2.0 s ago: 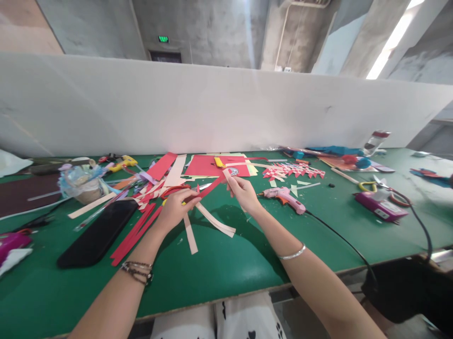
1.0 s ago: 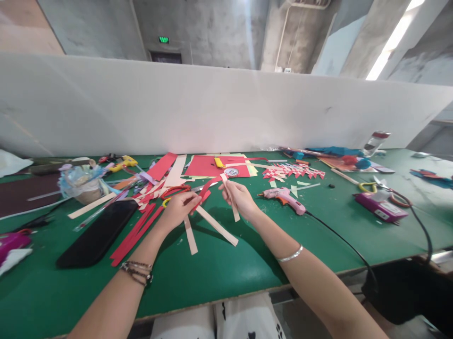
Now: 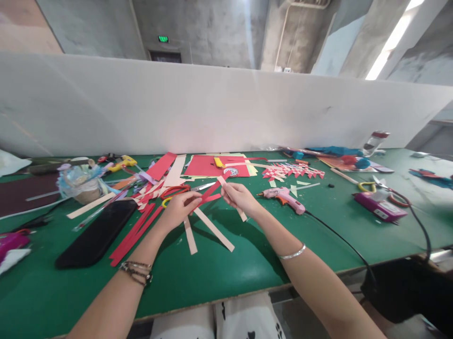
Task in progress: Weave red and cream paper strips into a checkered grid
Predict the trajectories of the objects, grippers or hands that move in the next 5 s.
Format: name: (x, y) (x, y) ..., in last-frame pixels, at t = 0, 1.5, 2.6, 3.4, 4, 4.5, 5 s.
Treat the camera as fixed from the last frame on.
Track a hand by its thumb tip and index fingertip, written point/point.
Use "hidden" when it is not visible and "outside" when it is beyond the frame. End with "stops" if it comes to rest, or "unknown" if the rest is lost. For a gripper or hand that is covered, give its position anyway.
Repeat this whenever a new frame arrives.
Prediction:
folded cream paper strip: (232, 199) (229, 205) (228, 205) (224, 213) (224, 212) (222, 217) (220, 223)
left hand: (202, 199)/(202, 199) (202, 197)/(201, 201) (202, 197)/(201, 201) (204, 196)/(204, 195) (204, 195)/(204, 188) (204, 196)/(204, 190) (203, 195)/(203, 192)
right hand: (224, 181)/(224, 193) (216, 190)/(218, 203) (216, 191)/(217, 203) (212, 195)/(213, 208) (212, 195)/(215, 208) (208, 196)/(212, 210) (208, 199)/(221, 210)

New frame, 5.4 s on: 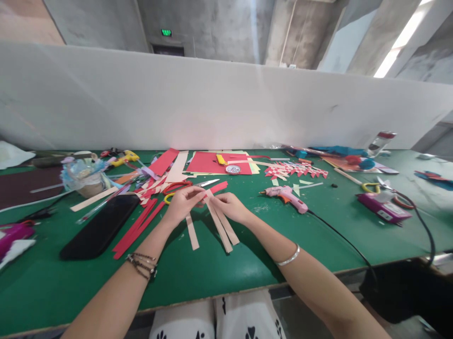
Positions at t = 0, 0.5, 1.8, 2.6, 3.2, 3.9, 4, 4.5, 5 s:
red and cream paper strip weave: (207, 197) (209, 197) (182, 188) (177, 183) (188, 187) (189, 193) stops
folded cream paper strip: (224, 219) (227, 217) (206, 186) (195, 180) (200, 203) (207, 220) (208, 220) (212, 214) (204, 223)
folded cream paper strip: (192, 230) (192, 230) (192, 230) (208, 223) (224, 204) (234, 195) (236, 195) stops
left hand: (207, 193)/(207, 194) (209, 195)/(208, 198) (181, 183)/(182, 185) (179, 180)/(180, 181) (186, 185)/(187, 187) (189, 184)/(189, 190) (189, 182)/(189, 189) (191, 189)/(192, 188) (190, 192)/(192, 190)
right hand: (210, 197)/(222, 208) (212, 194)/(216, 203) (192, 212)/(194, 211) (203, 222)/(195, 220) (216, 195)/(217, 203) (229, 182)/(224, 189) (231, 180)/(225, 188) (235, 179)/(229, 185) (236, 177)/(230, 184)

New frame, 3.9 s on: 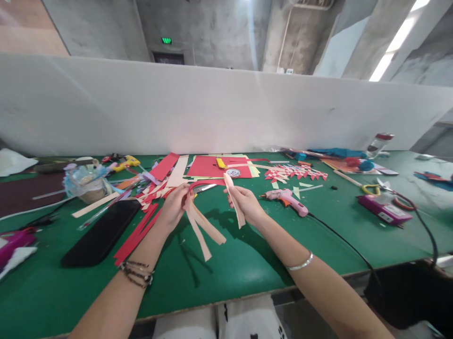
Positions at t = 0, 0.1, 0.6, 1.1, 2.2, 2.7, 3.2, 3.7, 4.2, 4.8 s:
red and cream paper strip weave: (190, 198) (190, 198) (193, 195) (192, 197) (191, 197) (191, 197) (192, 197) (193, 196) (200, 201) (207, 206)
folded cream paper strip: (208, 225) (209, 224) (213, 219) (205, 228) (196, 236) (197, 235) (198, 234) (198, 235) (206, 243) (214, 250)
left hand: (190, 189)/(190, 194) (190, 187)/(190, 194) (192, 194)/(193, 193) (191, 196)/(193, 194) (190, 197)/(190, 197) (190, 198)/(191, 198) (191, 198)/(192, 198) (192, 197)/(191, 198) (203, 200)/(200, 204) (211, 207)/(210, 209)
right hand: (229, 186)/(224, 193) (231, 185)/(226, 192) (235, 183)/(230, 189) (236, 181)/(230, 188) (235, 182)/(233, 194) (239, 179)/(231, 187) (239, 181)/(232, 190) (236, 182)/(229, 191) (232, 185)/(225, 194) (227, 188)/(220, 196)

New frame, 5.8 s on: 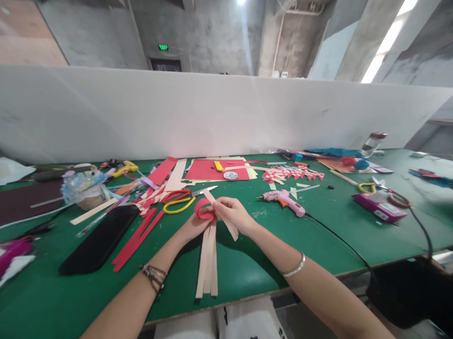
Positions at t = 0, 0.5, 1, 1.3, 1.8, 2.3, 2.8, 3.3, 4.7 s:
red and cream paper strip weave: (210, 218) (209, 217) (209, 211) (208, 211) (205, 208) (201, 205) (198, 202) stops
folded cream paper strip: (214, 260) (217, 256) (217, 246) (217, 245) (214, 241) (213, 234) (210, 230) (207, 231) (206, 233)
folded cream paper strip: (223, 214) (223, 215) (232, 203) (233, 202) (238, 203) (236, 196) (235, 201) stops
left hand: (216, 215)/(218, 218) (216, 213)/(216, 218) (208, 208)/(212, 209) (212, 204)/(212, 210) (210, 201)/(209, 206) (205, 198)/(205, 203) (201, 197)/(201, 202) stops
right hand: (212, 202)/(213, 212) (211, 205)/(214, 215) (227, 190)/(225, 196) (228, 189)/(226, 195) (232, 186)/(231, 195) (233, 185)/(226, 191) (234, 184)/(232, 196) (234, 183)/(234, 195) (234, 183)/(236, 198)

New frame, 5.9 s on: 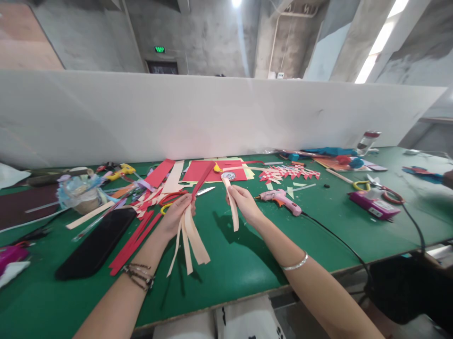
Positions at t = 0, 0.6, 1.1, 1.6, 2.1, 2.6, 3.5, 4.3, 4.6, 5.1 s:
red and cream paper strip weave: (190, 205) (200, 211) (202, 214) (199, 218) (196, 217) (195, 217) (193, 216) (193, 215) (194, 215) (193, 219)
folded cream paper strip: (197, 239) (214, 240) (216, 243) (216, 249) (215, 245) (214, 243) stops
folded cream paper strip: (233, 204) (227, 201) (228, 201) (224, 204) (229, 205) (231, 204) (229, 199) (221, 204) (220, 213) (220, 213)
left hand: (195, 197)/(193, 202) (204, 204)/(203, 209) (207, 207)/(203, 215) (208, 206)/(206, 214) (204, 202)/(204, 211) (205, 203)/(203, 213) (203, 200)/(204, 209) (201, 199)/(202, 208) (200, 197)/(197, 211) (202, 199)/(202, 205)
right hand: (228, 185)/(230, 200) (228, 187)/(223, 194) (228, 187)/(223, 193) (223, 190)/(218, 198) (222, 190)/(223, 202) (226, 187)/(227, 203) (223, 192)/(222, 201) (217, 201)/(215, 210) (213, 206)/(212, 214) (214, 208)/(213, 217)

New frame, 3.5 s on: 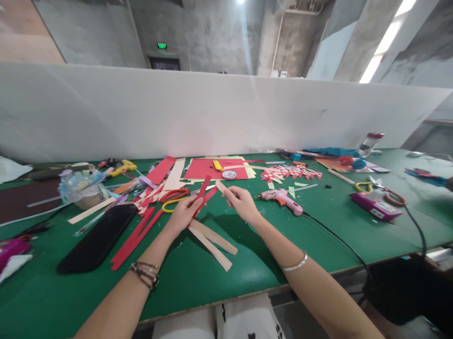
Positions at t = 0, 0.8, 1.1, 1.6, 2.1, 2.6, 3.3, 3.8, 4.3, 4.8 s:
red and cream paper strip weave: (195, 213) (194, 212) (195, 213) (194, 216) (192, 219) (196, 220) (200, 224) stops
folded cream paper strip: (215, 236) (214, 236) (214, 236) (214, 238) (212, 239) (217, 240) (223, 238) stops
folded cream paper strip: (231, 197) (223, 202) (221, 210) (221, 211) (216, 214) (217, 213) (216, 216) (217, 218) (221, 229) (223, 229)
left hand: (204, 198)/(205, 206) (203, 197)/(204, 205) (201, 194)/(199, 208) (203, 197)/(203, 202) (203, 197)/(202, 197) (202, 196)/(202, 196) (199, 193)/(197, 208) (204, 197)/(206, 198) (202, 196)/(203, 196) (200, 195)/(199, 189)
right hand: (225, 190)/(224, 199) (218, 198)/(216, 207) (215, 203)/(213, 212) (215, 206)/(215, 214) (212, 211)/(213, 220) (213, 213)/(215, 222) (214, 215)/(218, 223) (214, 217)/(219, 225) (216, 226)/(224, 234) (216, 229)/(222, 235)

